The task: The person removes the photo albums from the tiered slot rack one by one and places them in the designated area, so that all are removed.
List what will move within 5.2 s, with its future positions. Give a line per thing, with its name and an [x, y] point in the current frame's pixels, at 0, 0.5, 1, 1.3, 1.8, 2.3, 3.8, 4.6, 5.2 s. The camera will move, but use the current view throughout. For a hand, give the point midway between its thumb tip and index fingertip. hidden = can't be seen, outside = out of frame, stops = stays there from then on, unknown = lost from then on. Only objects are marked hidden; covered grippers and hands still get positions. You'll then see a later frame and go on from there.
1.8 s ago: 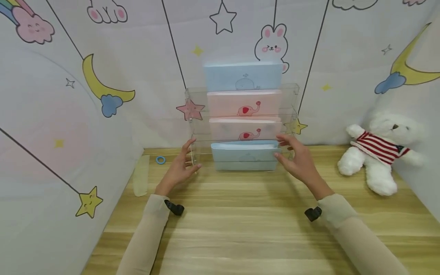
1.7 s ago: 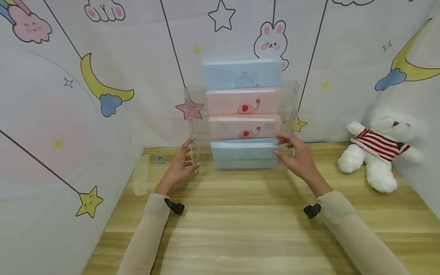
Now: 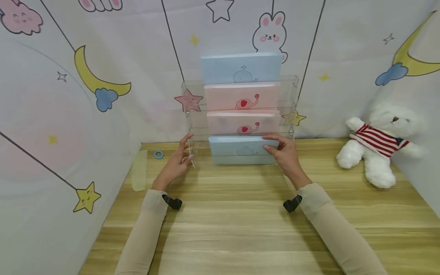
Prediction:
blue whale photo album: [243, 150] [243, 150] [243, 149] [245, 146] [245, 142] [244, 146] [237, 175] [234, 178] [235, 180]
right hand: [259, 141] [259, 139] [260, 138] [261, 135] [263, 132] [264, 131] [255, 151] [250, 155] [250, 156]

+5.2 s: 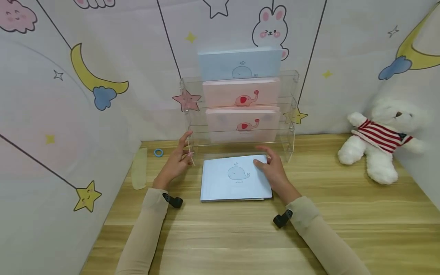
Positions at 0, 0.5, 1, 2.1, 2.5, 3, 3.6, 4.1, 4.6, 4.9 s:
right hand: [250, 154] [251, 154] [256, 153] [275, 122] [272, 114] [268, 110] [260, 113] [260, 112] [261, 111] [263, 108]

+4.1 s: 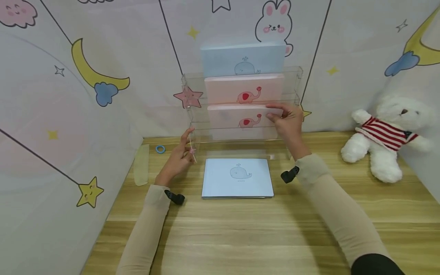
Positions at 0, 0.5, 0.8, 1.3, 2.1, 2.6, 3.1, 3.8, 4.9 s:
pink elephant photo album: [245, 123] [246, 122] [247, 119] [248, 115] [250, 107] [253, 104] [260, 110] [271, 119] [296, 135]
right hand: [262, 110] [263, 109] [265, 105] [268, 100] [273, 88] [279, 86] [287, 91] [299, 102] [324, 119]

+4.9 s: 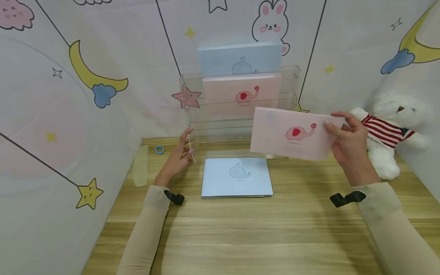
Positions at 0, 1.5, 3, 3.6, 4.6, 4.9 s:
pink elephant photo album: [294, 134] [314, 164] [308, 172] stops
right hand: [321, 117] [339, 144] [318, 147] [321, 143] [322, 123] [318, 118]

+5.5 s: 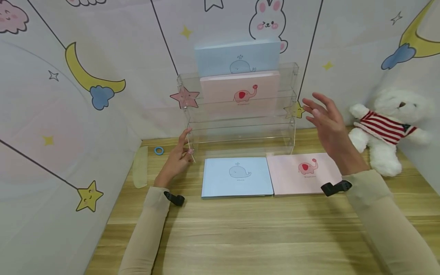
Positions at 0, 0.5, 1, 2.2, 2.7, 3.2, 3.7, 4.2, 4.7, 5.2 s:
right hand: [306, 104] [300, 98] [292, 94] [274, 84] [269, 82] [262, 80] [257, 82] [258, 81] [258, 80] [262, 71]

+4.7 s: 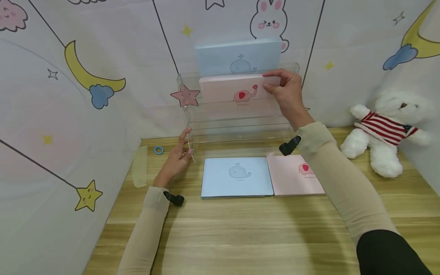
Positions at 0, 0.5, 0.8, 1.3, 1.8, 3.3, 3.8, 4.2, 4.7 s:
pink elephant photo album: [240, 95] [242, 88] [242, 83] [242, 81] [242, 85] [247, 146] [243, 168] [240, 185] [242, 205]
right hand: [259, 80] [263, 70] [263, 65] [264, 63] [266, 65] [272, 122] [268, 145] [263, 160] [259, 176]

